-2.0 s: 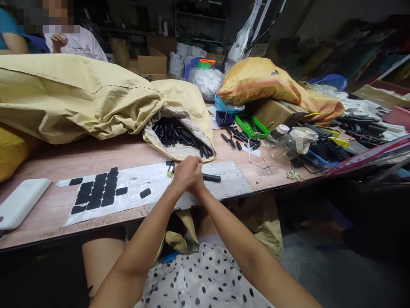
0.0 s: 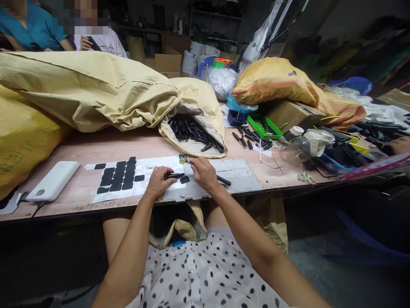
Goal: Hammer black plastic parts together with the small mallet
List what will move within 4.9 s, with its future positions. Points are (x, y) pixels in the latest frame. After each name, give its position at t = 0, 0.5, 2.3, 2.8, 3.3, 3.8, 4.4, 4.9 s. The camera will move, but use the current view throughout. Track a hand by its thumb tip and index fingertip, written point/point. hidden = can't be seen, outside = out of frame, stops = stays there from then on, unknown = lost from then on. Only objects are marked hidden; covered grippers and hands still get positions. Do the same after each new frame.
small mallet with black handle: (206, 172) (196, 186) (210, 164) (209, 168) (209, 167) (209, 166) (198, 183) (201, 183)
black plastic part: hidden hidden hidden (207, 147) (208, 140) (172, 176) stops
left hand: (174, 179)/(173, 174) (174, 180)/(170, 166) (172, 218)/(174, 224) (205, 154)/(201, 159) (206, 144)/(205, 142) (173, 179)/(172, 177) (171, 177)/(173, 176) (169, 176)/(174, 173)
right hand: (192, 166)/(185, 161) (183, 179)/(172, 174) (197, 159)/(195, 157) (194, 162)/(192, 159) (194, 162)/(192, 159) (195, 160)/(191, 158) (182, 177)/(172, 170) (185, 177)/(177, 172)

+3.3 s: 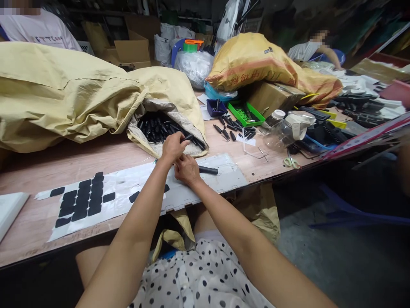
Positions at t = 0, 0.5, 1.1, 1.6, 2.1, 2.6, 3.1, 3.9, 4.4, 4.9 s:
small mallet with black handle: (193, 167) (192, 167) (180, 189) (185, 188) (195, 167) stops
black plastic part: (186, 139) (151, 186) (149, 186) (150, 184) (150, 186) (155, 215) hidden hidden hidden hidden
black plastic part: hidden hidden hidden hidden hidden hidden hidden hidden (144, 132) (150, 186)
left hand: (186, 143)/(184, 141) (154, 188)/(153, 186) (152, 186)/(154, 185) (150, 185)/(155, 181) (151, 186)/(153, 182) (154, 216)/(159, 211) (157, 228)/(155, 239) (150, 129)/(149, 128) (147, 138)/(147, 141) (153, 189)/(151, 183)
right hand: (176, 165)/(173, 161) (176, 163)/(171, 160) (161, 186)/(149, 180) (166, 184)/(156, 180) (178, 162)/(174, 160) stops

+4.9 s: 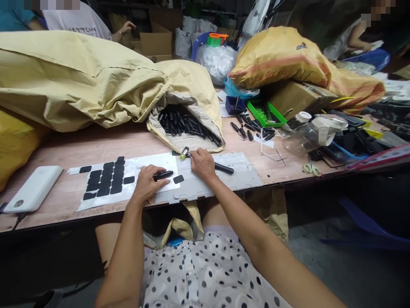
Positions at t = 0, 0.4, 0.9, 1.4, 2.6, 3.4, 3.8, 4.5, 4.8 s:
small mallet with black handle: (208, 163) (200, 171) (195, 179) (204, 165) (207, 159) stops
right hand: (191, 157)/(189, 154) (182, 163)/(175, 158) (175, 174)/(168, 169) (188, 157)/(182, 152) (191, 154)/(189, 150) stops

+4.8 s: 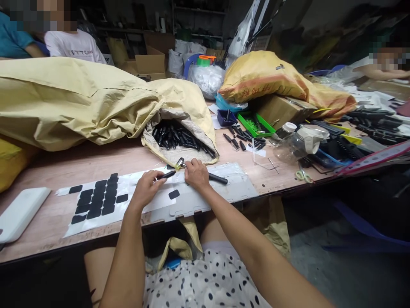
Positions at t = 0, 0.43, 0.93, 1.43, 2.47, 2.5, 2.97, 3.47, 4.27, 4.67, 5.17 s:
small mallet with black handle: (202, 173) (203, 172) (194, 192) (199, 193) (202, 176) stops
black plastic part: (166, 175) (166, 187) (164, 187) (165, 187) hidden hidden hidden hidden hidden hidden hidden
left hand: (164, 176)/(165, 175) (169, 189)/(168, 186) (167, 190)/(166, 190) (166, 190)/(169, 187) (180, 240)/(176, 250) (180, 233)/(176, 245) unknown
right hand: (186, 168)/(185, 166) (187, 168)/(185, 164) (174, 188)/(166, 183) (181, 187)/(173, 182) (186, 172)/(182, 168) stops

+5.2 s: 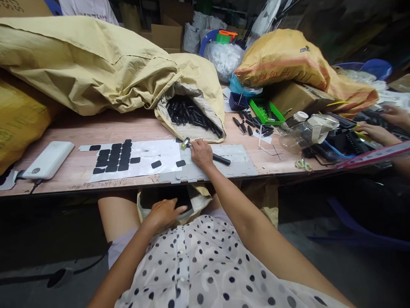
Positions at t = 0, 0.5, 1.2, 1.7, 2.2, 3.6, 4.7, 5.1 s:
small mallet with black handle: (206, 153) (206, 154) (206, 157) (205, 158) (206, 157) (206, 166) (209, 159) (208, 159)
black plastic part: hidden hidden hidden (169, 116) (173, 162) (175, 161) hidden hidden
beige woven sack: (176, 206) (177, 205) (185, 201) stops
left hand: (186, 206)/(179, 207) (211, 202)/(213, 198) (177, 118)/(179, 117) (172, 118)/(171, 120) (172, 163)/(174, 159) (174, 162)/(176, 160) (170, 205)/(168, 210) (171, 204)/(173, 205)
right hand: (193, 148)/(191, 145) (192, 149)/(190, 147) (191, 152)/(189, 151) (191, 152)/(188, 151) (191, 151)/(189, 149) (190, 156)/(184, 152) (194, 153)/(190, 150) (193, 154)/(190, 151)

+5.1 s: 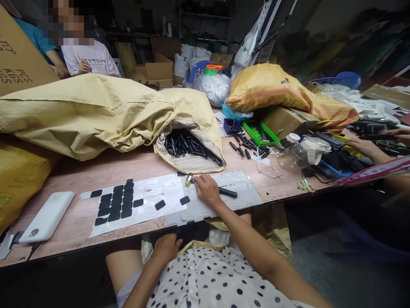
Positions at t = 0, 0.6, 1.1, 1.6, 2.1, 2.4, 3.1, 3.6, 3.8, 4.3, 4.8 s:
small mallet with black handle: (211, 187) (211, 187) (211, 187) (212, 186) (204, 200) (206, 198) (212, 181) stops
black plastic part: hidden hidden (176, 175) (178, 192) (177, 192) (178, 191) (177, 192) (188, 229) (188, 235) hidden hidden
left hand: (178, 242)/(179, 241) (177, 150)/(173, 149) (178, 177)/(177, 175) (179, 194)/(177, 192) (179, 193)/(178, 194) (179, 194)/(180, 192) (178, 194)/(178, 192) (188, 231)/(190, 232) (187, 235)/(191, 235) (184, 247)/(186, 245) (184, 151)/(186, 153)
right hand: (196, 183)/(192, 179) (195, 183)/(191, 180) (195, 183)/(192, 180) (196, 181)/(191, 179) (186, 193)/(179, 188) (188, 192)/(180, 187) (196, 175)/(192, 172) stops

